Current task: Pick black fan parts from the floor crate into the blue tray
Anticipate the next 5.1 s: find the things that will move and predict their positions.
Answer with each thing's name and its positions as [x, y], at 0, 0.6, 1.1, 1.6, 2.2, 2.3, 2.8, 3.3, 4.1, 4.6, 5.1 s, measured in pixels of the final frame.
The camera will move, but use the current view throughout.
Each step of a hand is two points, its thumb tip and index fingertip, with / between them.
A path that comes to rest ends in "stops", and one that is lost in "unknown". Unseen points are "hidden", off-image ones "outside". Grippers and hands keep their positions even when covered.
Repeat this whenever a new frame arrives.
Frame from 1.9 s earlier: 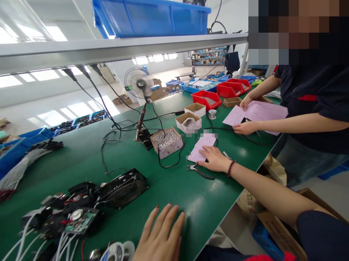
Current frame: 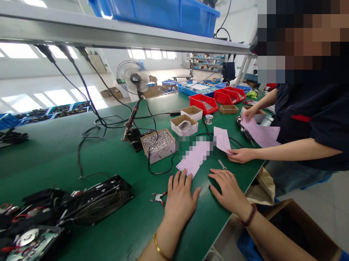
stack of pink paper slips: [194, 157] [194, 157] [194, 157] [194, 157] [199, 160] [200, 162] stops
left hand: [197, 186]/[191, 175] [196, 186]/[189, 174] [195, 185]/[189, 174] [195, 186]/[189, 175] [195, 185]/[193, 173] [193, 185]/[193, 176] [188, 185]/[193, 176] stops
right hand: [212, 184]/[208, 177] [213, 184]/[209, 179] [214, 184]/[209, 178] [216, 186]/[210, 184] [203, 201]/[200, 184] [200, 208]/[196, 190] [220, 178]/[219, 168] stops

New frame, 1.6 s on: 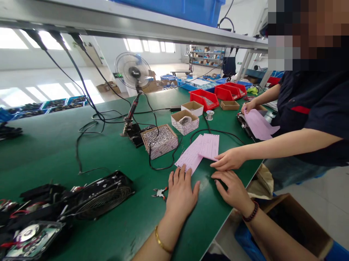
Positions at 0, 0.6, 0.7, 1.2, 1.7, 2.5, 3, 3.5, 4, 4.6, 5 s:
stack of pink paper slips: [193, 154] [200, 156] [201, 158] [201, 159] [201, 159] [201, 159] [201, 159] [201, 159] [203, 158] stops
left hand: [196, 181]/[190, 170] [196, 180]/[194, 168] [194, 180]/[194, 171] [189, 181]/[194, 171] [188, 181]/[192, 171] [189, 180]/[190, 170] [189, 181]/[190, 170] [189, 180]/[190, 170] [188, 180]/[190, 163] [190, 181]/[196, 172] [190, 181]/[196, 172]
right hand: [216, 181]/[211, 180] [204, 195]/[201, 180] [201, 203]/[197, 186] [220, 173]/[219, 163] [221, 173]/[220, 164] [221, 173]/[220, 164] [221, 173]/[220, 164] [222, 173]/[221, 165] [206, 202]/[200, 184] [206, 199]/[200, 188] [206, 199]/[200, 189]

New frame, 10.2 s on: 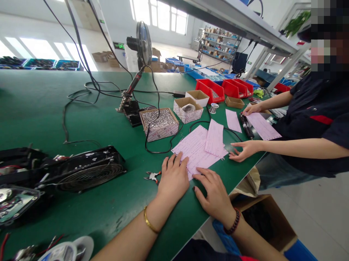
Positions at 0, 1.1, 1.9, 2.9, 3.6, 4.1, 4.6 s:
left hand: [183, 169]/[187, 159] [183, 169]/[189, 153] [183, 169]/[190, 161] [184, 169]/[190, 161] [184, 170]/[188, 160] [180, 170]/[186, 151] [180, 173]/[188, 160]
right hand: [198, 186]/[193, 178] [192, 188]/[190, 171] [192, 187]/[189, 173] [192, 186]/[189, 173] [210, 175]/[212, 157] [198, 182]/[196, 168] [198, 182]/[196, 169]

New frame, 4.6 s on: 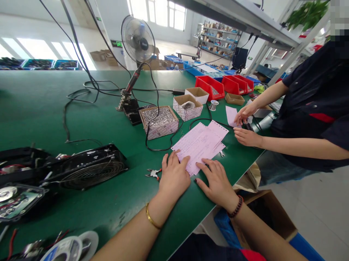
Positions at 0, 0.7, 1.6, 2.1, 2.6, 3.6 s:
stack of pink paper slips: [200, 146] [200, 146] [200, 146] [200, 146] [200, 146] [207, 149]
left hand: [181, 170]/[188, 157] [181, 167]/[188, 152] [182, 166]/[190, 155] [182, 166]/[187, 158] [180, 167]/[181, 156] [177, 158]/[176, 146]
right hand: [198, 178]/[197, 166] [198, 178]/[199, 162] [198, 178]/[200, 162] [187, 156]/[186, 143] [186, 170]/[184, 155] [200, 190]/[196, 175]

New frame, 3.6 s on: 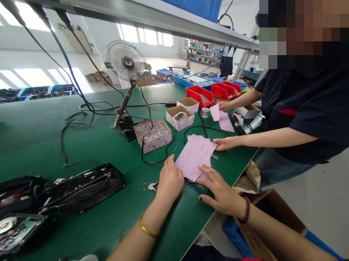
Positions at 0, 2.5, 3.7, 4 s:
stack of pink paper slips: [196, 157] [192, 141] [229, 169] [225, 165]
left hand: [175, 168]/[173, 156] [184, 138]/[181, 129] [196, 174]/[192, 163] [193, 169]/[188, 158]
right hand: [199, 198]/[195, 183] [213, 170]/[210, 163] [226, 168]/[220, 163] [226, 167]/[220, 160]

